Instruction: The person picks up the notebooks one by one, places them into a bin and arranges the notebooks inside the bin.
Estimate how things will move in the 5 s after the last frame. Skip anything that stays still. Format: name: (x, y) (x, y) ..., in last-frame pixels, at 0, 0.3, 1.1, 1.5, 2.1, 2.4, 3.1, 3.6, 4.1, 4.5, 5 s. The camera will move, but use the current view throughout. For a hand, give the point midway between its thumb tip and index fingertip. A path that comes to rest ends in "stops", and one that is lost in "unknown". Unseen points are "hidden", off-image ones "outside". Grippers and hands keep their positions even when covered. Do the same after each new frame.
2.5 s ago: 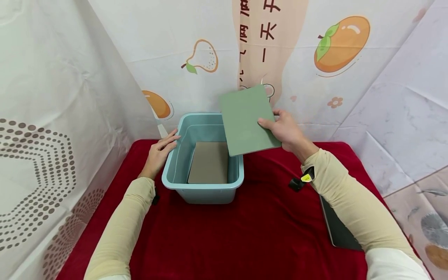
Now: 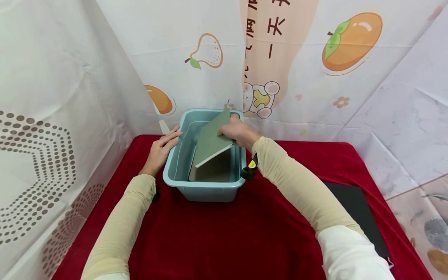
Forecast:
green notebook: (213, 139) (210, 141) (206, 143) (205, 145) (204, 147) (204, 149) (205, 153) (208, 156) (209, 158) stops
right hand: (220, 126) (221, 123) (217, 126) (217, 129) (216, 131) (215, 134) (214, 138) (215, 138) (212, 139) (209, 136) (208, 131)

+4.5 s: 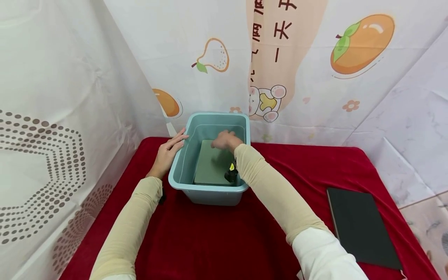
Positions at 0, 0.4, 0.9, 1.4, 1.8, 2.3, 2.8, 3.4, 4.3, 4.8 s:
right hand: (215, 139) (214, 134) (221, 122) (231, 116) (239, 116) (249, 118) (260, 130) (269, 141) (295, 149) (310, 154)

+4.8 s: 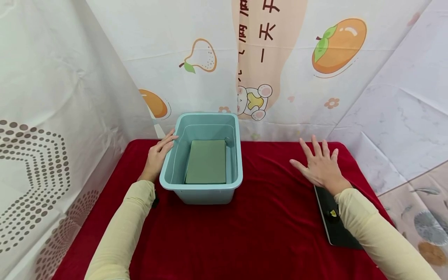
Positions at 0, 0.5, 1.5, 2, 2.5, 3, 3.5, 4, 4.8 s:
black notebook: (334, 222) (334, 222) (334, 222) (334, 222) (344, 216) (347, 215) (347, 215) (348, 215) (352, 213)
right hand: (296, 150) (308, 155) (333, 172) (337, 184) (346, 193) (350, 199) (352, 195) (352, 193) (361, 189)

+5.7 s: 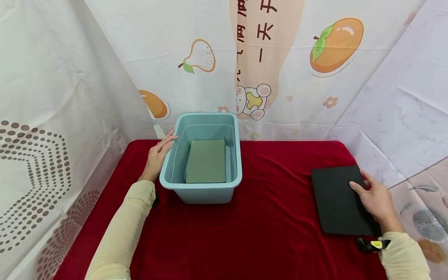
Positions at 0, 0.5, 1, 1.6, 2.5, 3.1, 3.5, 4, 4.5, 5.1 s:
black notebook: (344, 200) (340, 192) (332, 185) (326, 178) (315, 163) (308, 153) (301, 147) (289, 140) (279, 137) (266, 131)
right hand: (358, 177) (355, 169) (346, 162) (340, 155) (332, 140) (325, 129) (318, 122) (307, 114) (295, 109) (281, 104)

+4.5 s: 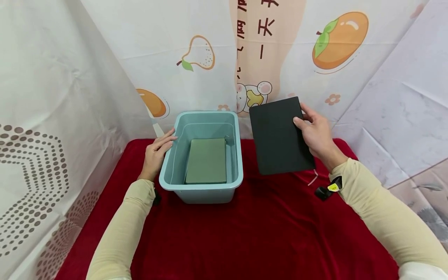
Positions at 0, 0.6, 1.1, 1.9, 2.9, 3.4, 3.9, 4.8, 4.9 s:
black notebook: (281, 136) (268, 130) (257, 125) (235, 122) (213, 127) (210, 132) (204, 137) (198, 146) (199, 147)
right hand: (297, 108) (283, 102) (272, 99) (253, 100) (230, 104) (226, 108) (218, 111) (217, 119) (218, 119)

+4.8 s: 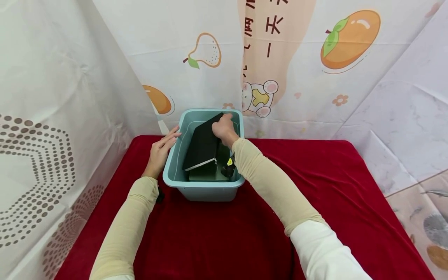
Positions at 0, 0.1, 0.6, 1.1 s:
black notebook: (202, 144) (203, 146) (203, 147) (208, 152)

